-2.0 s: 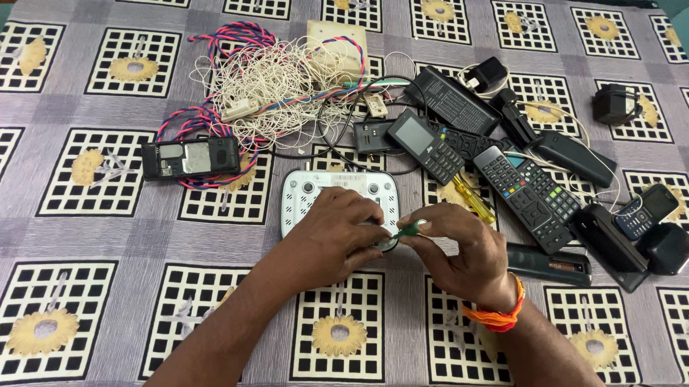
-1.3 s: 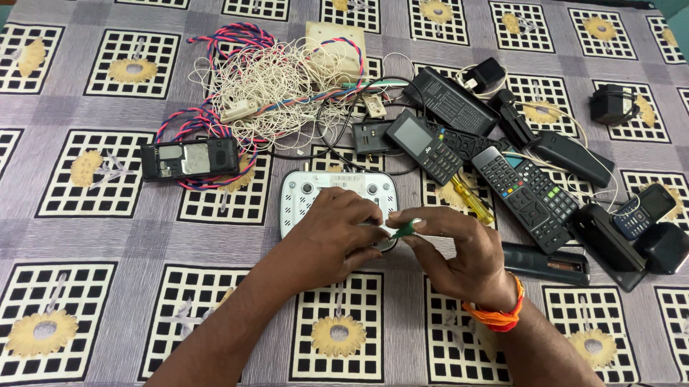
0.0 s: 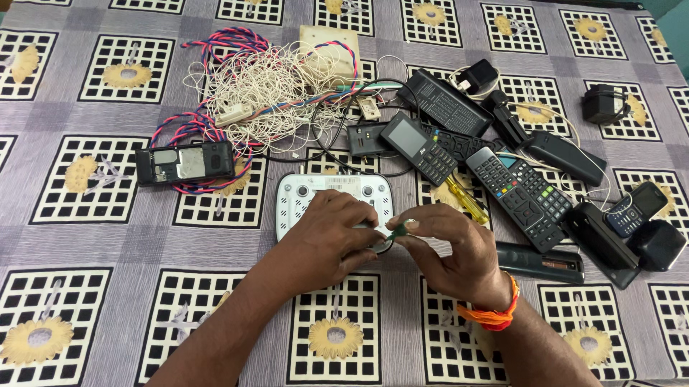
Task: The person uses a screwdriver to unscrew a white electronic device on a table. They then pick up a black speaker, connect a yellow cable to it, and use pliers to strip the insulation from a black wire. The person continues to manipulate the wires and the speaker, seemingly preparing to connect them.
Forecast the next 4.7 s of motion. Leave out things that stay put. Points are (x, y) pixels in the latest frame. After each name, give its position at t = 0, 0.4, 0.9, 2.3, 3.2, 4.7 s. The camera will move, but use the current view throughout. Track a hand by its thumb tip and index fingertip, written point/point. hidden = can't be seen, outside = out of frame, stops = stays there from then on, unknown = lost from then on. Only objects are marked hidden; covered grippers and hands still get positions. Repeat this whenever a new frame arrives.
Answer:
left hand: (371, 261)/(377, 244) (371, 259)/(377, 242) (371, 260)/(376, 242) (352, 254)/(346, 182) stops

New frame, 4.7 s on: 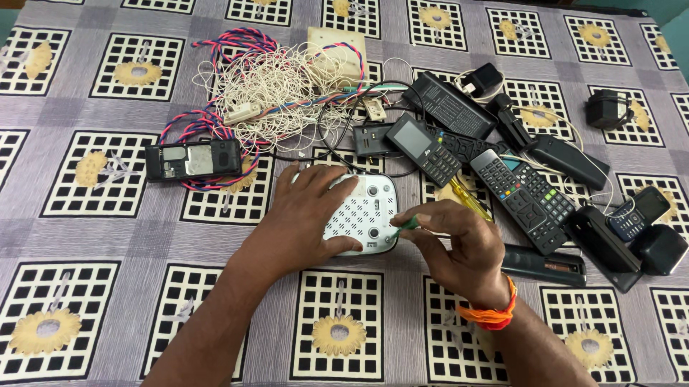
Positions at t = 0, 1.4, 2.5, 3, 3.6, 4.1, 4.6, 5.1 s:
green screwdriver: (407, 226) (402, 231) (401, 228) (400, 216) (404, 220) (402, 228) (376, 211) (387, 194)
left hand: (355, 250)/(351, 180) (355, 250)/(352, 180) (406, 244)/(399, 211) (409, 226)/(401, 217) (415, 230)/(411, 216) (408, 233)/(412, 226) (374, 223)/(372, 205) (379, 218)/(377, 178)
right hand: (405, 233)/(423, 219) (407, 229)/(391, 206) (434, 255)/(389, 210) (381, 219)/(368, 203) (378, 231)/(359, 199) (373, 231)/(354, 201) (391, 215)/(365, 189) (414, 201)/(406, 189)

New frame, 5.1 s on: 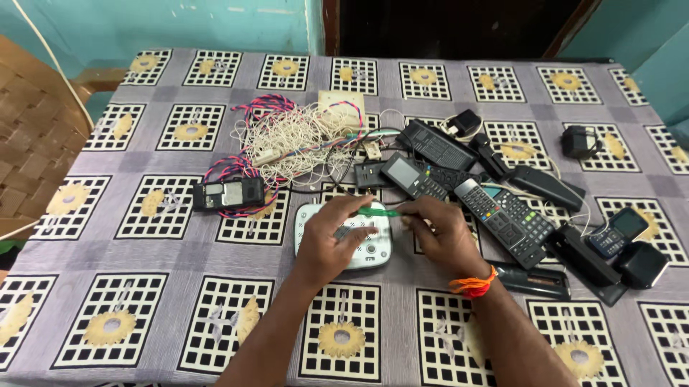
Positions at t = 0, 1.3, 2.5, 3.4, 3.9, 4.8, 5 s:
dark grey speaker-like device with white underside: (343, 234) (331, 215) (327, 274) stops
green screwdriver: (382, 213) (398, 206) (388, 227) (391, 218) (386, 223) (393, 233) (393, 233)
black phone back cover: (370, 174) (370, 174) (370, 174) (370, 174) (370, 174) (392, 167) (398, 165)
left hand: (375, 232)/(370, 198) (340, 258)/(335, 245) (301, 239)/(295, 224) (300, 205)/(301, 195) (315, 206)/(313, 201) stops
right hand: (408, 220)/(401, 210) (415, 221)/(417, 215) (407, 228)/(409, 225) (400, 218)/(397, 207) (392, 211)/(392, 209) (393, 193)/(385, 176) (413, 192)/(408, 181)

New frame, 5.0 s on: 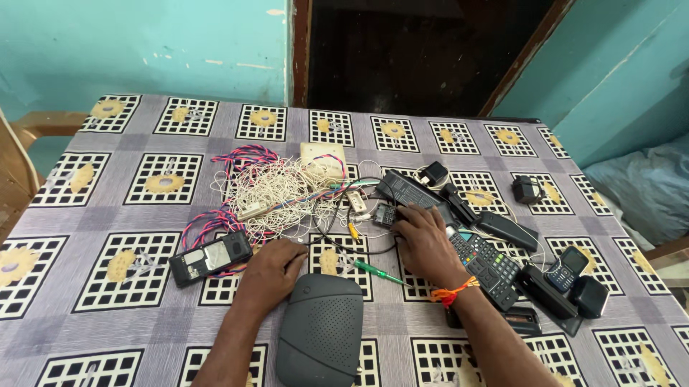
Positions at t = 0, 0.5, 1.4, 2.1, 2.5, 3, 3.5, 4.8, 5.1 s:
black cable with yellow plug: (328, 238) (334, 241) (352, 196) (436, 147) (533, 98) (554, 115) (579, 135) (579, 162) (537, 246)
black phone back cover: (385, 215) (391, 220) (403, 230) stops
right hand: (400, 240)/(394, 229) (356, 250)/(348, 235) (410, 192)/(415, 189) (582, 83)/(600, 85) outside outside (681, 87)/outside outside unknown

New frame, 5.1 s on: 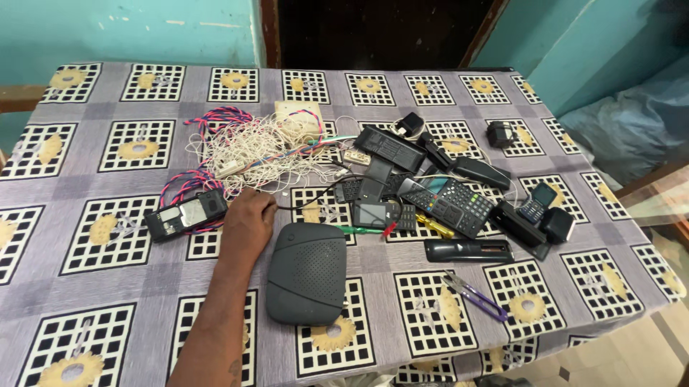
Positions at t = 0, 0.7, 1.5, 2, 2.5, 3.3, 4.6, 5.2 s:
black cable with yellow plug: (479, 153) (440, 278) (396, 264) (404, 281) (327, 299) (326, 305) (320, 319) (326, 360)
left hand: (275, 206)/(271, 204) (303, 211)/(304, 203) (390, 205)/(384, 200) (377, 202)/(382, 214) (335, 235)/(346, 230) (341, 244)/(349, 239) (342, 248)/(352, 256) (347, 290)/(356, 287)

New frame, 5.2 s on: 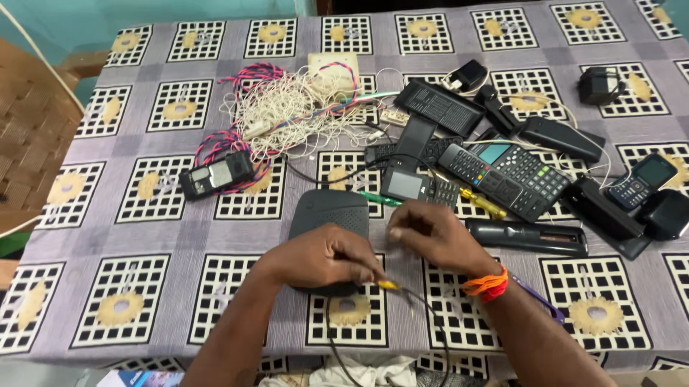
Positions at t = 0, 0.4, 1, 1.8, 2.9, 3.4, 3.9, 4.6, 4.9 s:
dark grey speaker-like device with white underside: (328, 236) (328, 236) (340, 243) (341, 241) (342, 241) (342, 243) (337, 252) (332, 250) (332, 250)
black cable with yellow plug: (334, 349) (331, 364) (383, 238) (383, 240) (379, 240) (377, 241) (374, 248) (379, 248) (380, 246)
left hand: (366, 277)/(378, 275) (342, 301)/(351, 298) (349, 224)/(346, 202) (343, 218)/(342, 199) (345, 218)/(345, 200) (346, 216)/(343, 202) (348, 210)/(343, 203) (359, 145)/(357, 143) (369, 147)/(367, 140)
right hand: (395, 234)/(394, 232) (403, 321)/(404, 291) (394, 243)/(395, 236) (391, 244)/(393, 239) (387, 247)/(390, 242) (386, 247)/(388, 243) (383, 258)/(388, 253) (387, 244)/(396, 243) (405, 221)/(407, 223)

